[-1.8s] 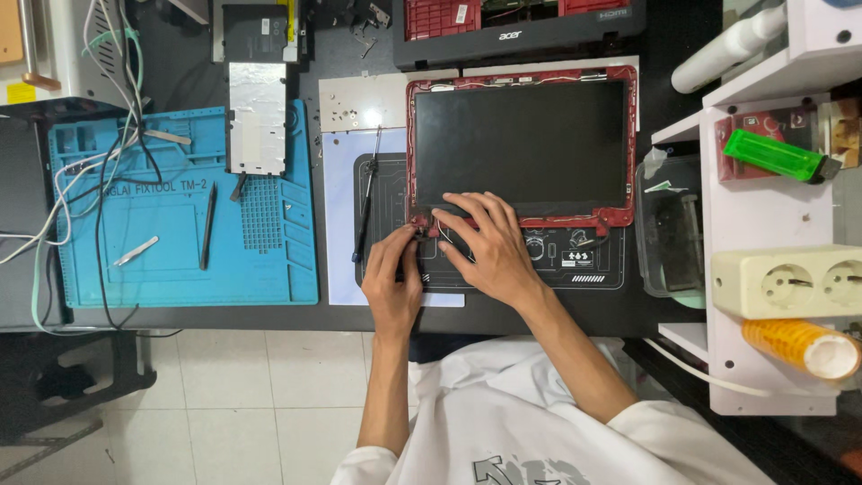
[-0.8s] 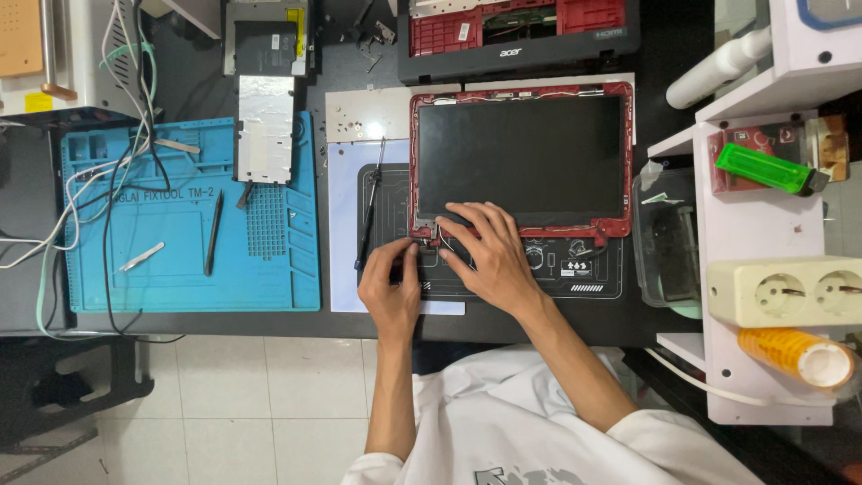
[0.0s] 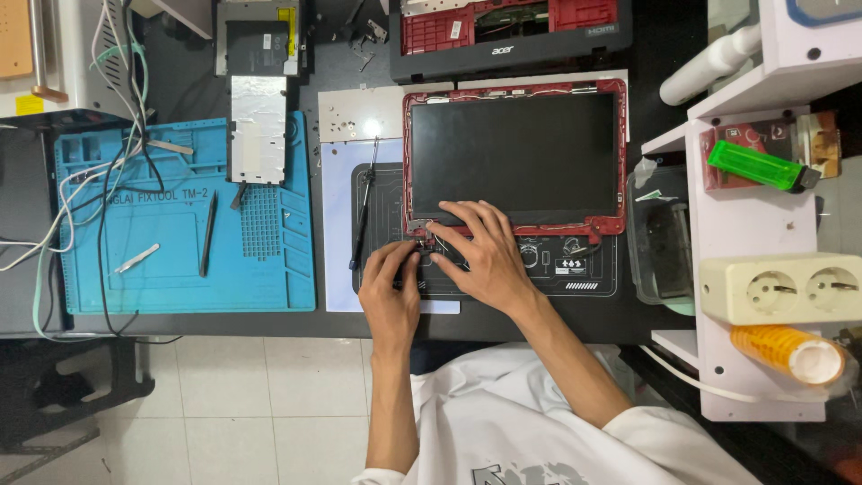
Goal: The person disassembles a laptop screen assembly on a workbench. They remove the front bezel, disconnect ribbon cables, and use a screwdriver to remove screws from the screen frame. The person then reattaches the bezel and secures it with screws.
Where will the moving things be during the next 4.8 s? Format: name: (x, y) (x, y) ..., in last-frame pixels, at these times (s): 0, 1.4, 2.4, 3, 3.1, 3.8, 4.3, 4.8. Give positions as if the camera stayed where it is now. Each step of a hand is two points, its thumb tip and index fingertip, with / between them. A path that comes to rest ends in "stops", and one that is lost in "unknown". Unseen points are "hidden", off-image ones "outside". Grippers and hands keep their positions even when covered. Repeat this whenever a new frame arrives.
left hand: (412, 255)/(409, 242) (433, 262)/(444, 246) (621, 283)/(637, 262) (613, 268)/(646, 235) (611, 270)/(645, 238) (615, 266)/(642, 240) (618, 261)/(642, 239) (620, 260)/(646, 241)
right hand: (436, 259)/(431, 225) (462, 259)/(456, 225) (633, 252)/(604, 236) (624, 283)/(637, 265) (622, 281)/(635, 266) (618, 280)/(624, 267) stops

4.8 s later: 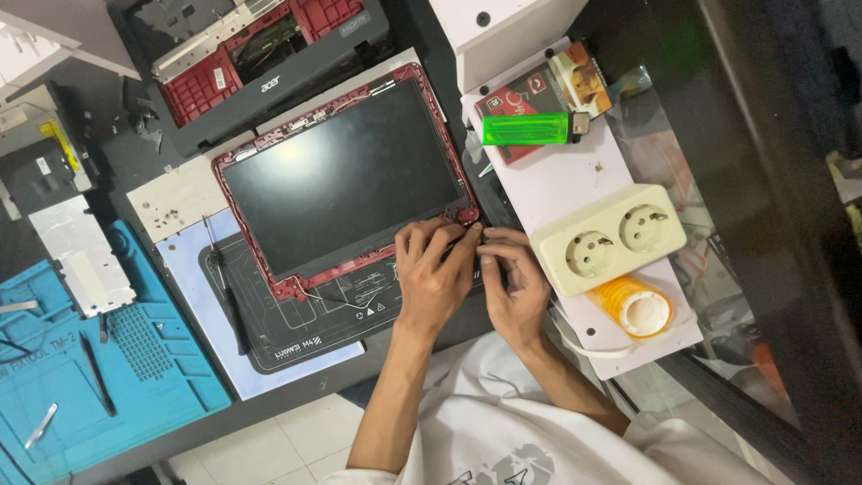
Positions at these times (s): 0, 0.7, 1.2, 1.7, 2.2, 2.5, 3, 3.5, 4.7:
left hand: (470, 244)/(479, 221) (473, 252)/(483, 232) (472, 255)/(478, 235) (466, 255)/(471, 234) (438, 252)/(435, 225) (306, 249)/(255, 241) (410, 267)/(387, 245) (443, 271)/(447, 254) (451, 286)/(451, 238)
right hand: (486, 257)/(483, 247) (486, 261)/(483, 254) (488, 259)/(485, 249) (479, 244)/(474, 214) (469, 239)/(466, 209) (457, 226)/(467, 216) (461, 224)/(468, 210) (461, 260)/(461, 209) (468, 254)/(467, 208)

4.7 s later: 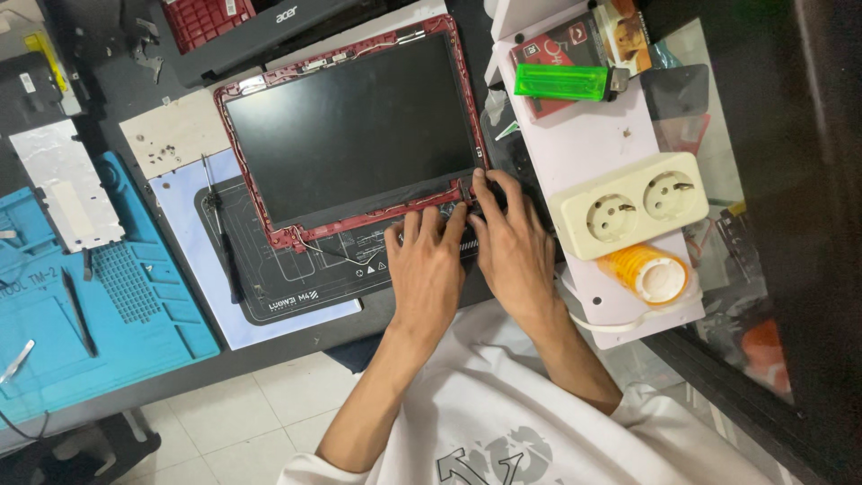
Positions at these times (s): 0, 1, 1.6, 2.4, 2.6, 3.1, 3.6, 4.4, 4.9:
laptop screen in red lid: (352, 131) (350, 130) (343, 126) (343, 121) (340, 123) (339, 121) (334, 126) stops
left hand: (451, 252)/(458, 201) (344, 224)/(295, 186) (338, 236)/(270, 185) (336, 228)/(272, 172) (334, 230)/(273, 173) (331, 230)/(271, 171) (448, 195)/(450, 164) (441, 190)/(447, 164) (438, 195)/(445, 167)
right hand: (472, 219)/(477, 171) (466, 214)/(469, 179) (455, 203)/(466, 169) (453, 199)/(467, 170) (451, 199)/(467, 171) (450, 207)/(472, 165) (455, 208)/(464, 163) (450, 202)/(468, 155) (445, 263)/(454, 207)

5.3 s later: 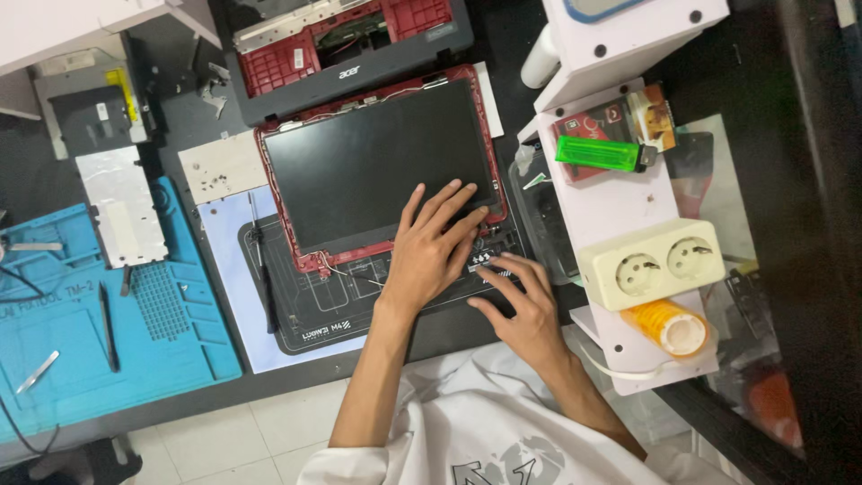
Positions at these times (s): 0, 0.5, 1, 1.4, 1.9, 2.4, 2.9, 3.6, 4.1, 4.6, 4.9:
black-handled screwdriver: (263, 269) (263, 269) (263, 269) (263, 269) (263, 269) (263, 269) (263, 269) (267, 267) (226, 278) stops
left hand: (474, 234)/(483, 211) (474, 237)/(481, 212) (443, 233)/(438, 189) (445, 235)/(439, 190) (483, 243)/(487, 213) (471, 234)/(481, 217) (480, 243)/(484, 215) (270, 292)/(260, 295) (232, 311)/(227, 312) stops
right hand: (473, 300)/(482, 270) (486, 243)/(492, 219) (481, 250)/(485, 219) (482, 243)/(488, 220) (487, 246)/(492, 221) (493, 248)/(499, 225) (498, 247)/(500, 225) (492, 248)/(493, 225) stops

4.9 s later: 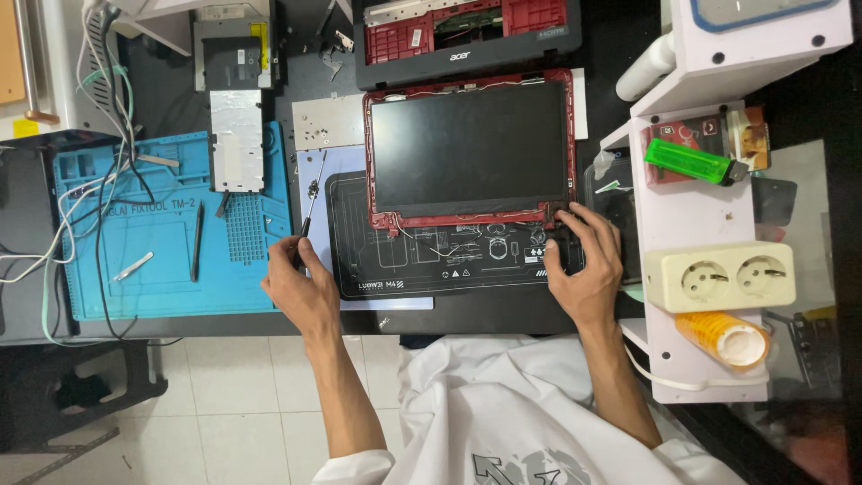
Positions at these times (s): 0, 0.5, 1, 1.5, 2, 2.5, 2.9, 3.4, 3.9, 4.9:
black-handled screwdriver: (310, 213) (435, 244) (489, 237) (490, 233) (485, 243) (475, 241) (481, 241) (479, 241) (478, 235) (429, 58)
left hand: (304, 242)/(300, 243) (408, 254)/(407, 247) (464, 235)/(465, 225) (467, 233)/(469, 222) (466, 243)/(462, 235) (447, 240)/(444, 235) (457, 237)/(454, 232) (456, 236)/(453, 238) (447, 225)/(442, 227) (388, 60)/(369, 41)
right hand: (555, 243)/(563, 214) (542, 251)/(572, 221) (533, 247)/(544, 231) (535, 245)/(545, 230) (534, 253)/(537, 247) (567, 244)/(572, 239) (571, 246)/(577, 240) (547, 244)/(553, 240) (530, 248)/(536, 232) (501, 79)/(514, 43)

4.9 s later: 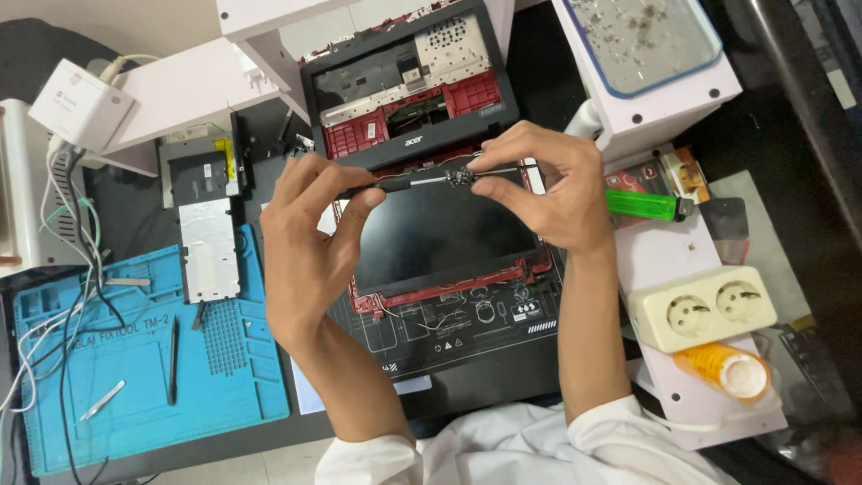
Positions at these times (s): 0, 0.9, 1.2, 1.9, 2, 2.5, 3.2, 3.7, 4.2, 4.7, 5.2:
black-handled screwdriver: (415, 183) (408, 169) (412, 173) (416, 172) (415, 171) (415, 171) (357, 174) (362, 179) (363, 182) (362, 170) (523, 223)
left hand: (382, 192)/(365, 180) (371, 175)/(360, 172) (373, 177)/(364, 177) (377, 173)/(364, 175) (377, 173)/(363, 179) (375, 173)/(360, 181) (313, 176)/(302, 178) (319, 184)/(308, 181) (319, 189)/(310, 191) (344, 177)/(328, 179) (518, 224)/(504, 218)
right hand: (476, 191)/(482, 166) (470, 169)/(484, 148) (471, 175)/(483, 143) (468, 170)/(479, 143) (470, 171)/(477, 143) (473, 164)/(483, 146) (482, 146)/(494, 121) (475, 158)/(496, 135) (476, 164)/(499, 140) (482, 231)/(494, 206) (523, 286)/(534, 262)

